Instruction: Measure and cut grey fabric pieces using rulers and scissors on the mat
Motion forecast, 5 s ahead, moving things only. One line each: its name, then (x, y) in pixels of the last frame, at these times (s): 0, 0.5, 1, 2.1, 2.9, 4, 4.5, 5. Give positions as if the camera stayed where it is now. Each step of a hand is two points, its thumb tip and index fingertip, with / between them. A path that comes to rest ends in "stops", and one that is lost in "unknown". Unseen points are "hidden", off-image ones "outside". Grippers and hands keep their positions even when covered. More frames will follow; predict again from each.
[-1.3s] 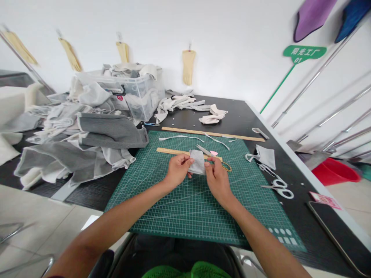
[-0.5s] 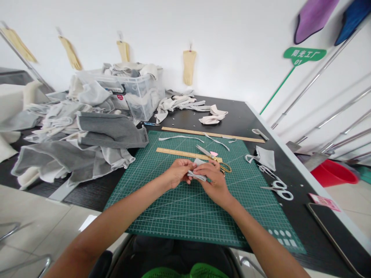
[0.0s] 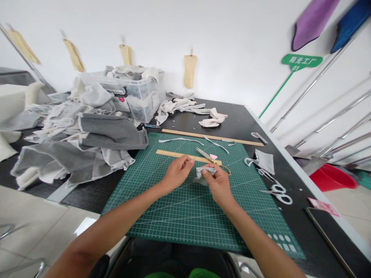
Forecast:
small light grey fabric piece: (204, 174) (199, 177) (197, 180) (196, 183) (194, 172) hidden hidden (275, 169)
left hand: (195, 161)/(193, 169) (204, 172)/(198, 169) (201, 169)/(194, 170) (200, 168)/(194, 169) (193, 159)/(187, 162) (154, 134)/(150, 132) (153, 145)/(145, 146) (152, 136)/(144, 134)
right hand: (203, 169)/(202, 170) (199, 171)/(200, 170) (199, 171)/(199, 170) (201, 168)/(198, 168) (200, 169)/(204, 161) unknown

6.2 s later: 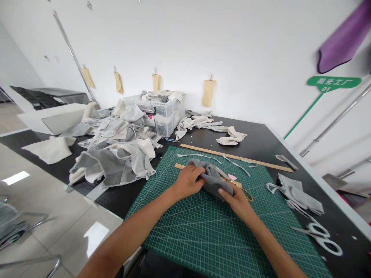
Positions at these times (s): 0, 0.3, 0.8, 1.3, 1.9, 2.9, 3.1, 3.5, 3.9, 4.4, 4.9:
dark grey fabric piece: (212, 178) (216, 177) (213, 179) (210, 186) (164, 136) (145, 142) stops
large light grey fabric piece: (139, 160) (139, 160) (139, 160) (139, 160) (139, 160) (147, 165) (149, 165) (162, 159) (213, 206) (211, 202) (218, 208)
left hand: (204, 179)/(205, 175) (204, 175)/(204, 175) (206, 183)/(208, 179) (208, 191)/(211, 169) (154, 137)/(144, 137) (144, 153)/(128, 138) (143, 150)/(126, 137) (157, 142)/(143, 136) (216, 191)/(213, 188) (209, 183)/(203, 181) (217, 190)/(217, 189)
right hand: (220, 189)/(218, 187) (229, 185)/(227, 183) (220, 195)/(220, 191) (224, 186)/(223, 186) (220, 193)/(213, 189) (210, 192)/(209, 192) (215, 189)/(213, 185) (211, 192)/(213, 180) (219, 189)/(216, 178) (221, 189)/(224, 181) (219, 195)/(219, 199)

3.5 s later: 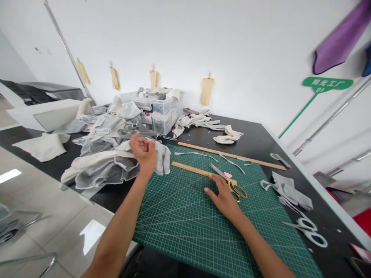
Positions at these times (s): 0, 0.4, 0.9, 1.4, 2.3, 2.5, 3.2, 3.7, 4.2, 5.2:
large light grey fabric piece: (159, 157) (209, 203) (208, 199) (214, 205) (203, 189) (203, 193) (194, 183) (202, 201) (205, 198) (214, 208)
left hand: (154, 140)/(139, 134) (211, 189)/(209, 186) (205, 181)/(199, 178) (213, 187)/(213, 187) (190, 169)/(189, 158) (196, 183)/(195, 178) (194, 180)/(195, 179) (194, 181)/(185, 181) (184, 176)/(180, 173) (205, 193)/(202, 178)
right hand: (207, 189)/(209, 178) (215, 187)/(212, 176) (216, 187)/(220, 179) (214, 192)/(214, 196) (217, 186)/(220, 185) (207, 196)/(210, 189) (209, 195)/(214, 194) (225, 182)/(224, 184) (241, 184)/(239, 184) (235, 182)/(238, 187)

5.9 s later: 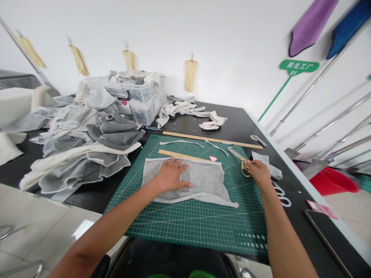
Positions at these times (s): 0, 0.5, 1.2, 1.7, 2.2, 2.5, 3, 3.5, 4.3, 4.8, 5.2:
large light grey fabric piece: (188, 181) (190, 180) (186, 176) (186, 174) (192, 166) (193, 174) (198, 173) (202, 181) (199, 177) (196, 175) (196, 173)
left hand: (192, 186)/(188, 165) (181, 162)/(185, 161) (184, 163)/(179, 160) (175, 145)/(169, 156) (162, 142)/(169, 148) (175, 149)/(170, 148) (171, 146)/(167, 146) (182, 166)/(190, 157) (175, 154)/(175, 153) (168, 153)/(168, 151) (169, 151)/(166, 149)
right hand: (247, 160)/(248, 167) (226, 163)/(227, 162) (200, 180)/(193, 181) (220, 167)/(214, 164) (229, 164)/(230, 161) (223, 161)/(227, 159) (224, 162)/(228, 162) (217, 168)/(218, 167) (228, 166)/(234, 167) (230, 168)/(237, 167) (230, 163)/(240, 165)

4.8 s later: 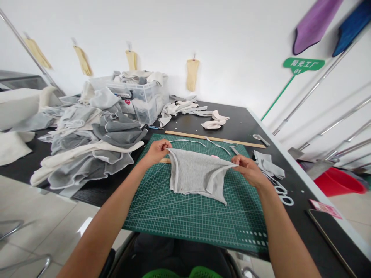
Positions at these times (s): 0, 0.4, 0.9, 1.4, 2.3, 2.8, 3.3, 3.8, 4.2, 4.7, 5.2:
large light grey fabric piece: (198, 173) (198, 171) (196, 171) (201, 175) (200, 172) (201, 172) (198, 171) (202, 177) (201, 178) (202, 181) (201, 181)
left hand: (170, 151)/(170, 149) (172, 150)/(168, 147) (170, 150)/(166, 149) (172, 160)/(178, 159) (201, 180)/(196, 174) (199, 180)/(197, 166) (195, 161)/(190, 164) (199, 169)/(195, 172) (198, 166)/(198, 170) (200, 169)/(199, 173) (200, 169)/(199, 168)
right hand: (232, 166)/(238, 165) (231, 162)/(242, 163) (232, 165)/(235, 167) (234, 169)/(232, 170) (198, 175)/(199, 181) (201, 174)/(199, 176) (203, 178)/(201, 179) (204, 167)/(203, 177) (204, 168)/(204, 173) (202, 169)/(201, 170) (202, 169)/(198, 169)

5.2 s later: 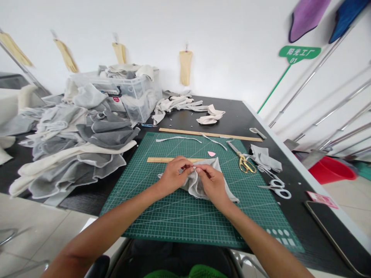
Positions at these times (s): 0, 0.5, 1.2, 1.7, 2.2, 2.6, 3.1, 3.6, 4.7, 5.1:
large light grey fabric piece: (196, 181) (195, 175) (183, 158) (183, 164) (189, 165) (188, 158) (189, 152) (198, 179) (202, 184) (196, 190)
left hand: (195, 168)/(194, 167) (185, 158)/(185, 159) (146, 133)/(148, 138) (152, 133)/(152, 138) (162, 140)/(161, 143) (155, 135)/(154, 135) (154, 135)/(153, 136) (170, 154)/(167, 155) (200, 205)/(205, 176) (210, 206)/(198, 179)
right hand: (197, 168)/(193, 168) (187, 194)/(194, 156) (217, 157)/(219, 157) (214, 160)/(220, 162) (225, 158)/(231, 161) (226, 153)/(228, 148) (233, 150)/(234, 151) (230, 151)/(231, 155) (220, 156)/(220, 157) (214, 161)/(212, 157)

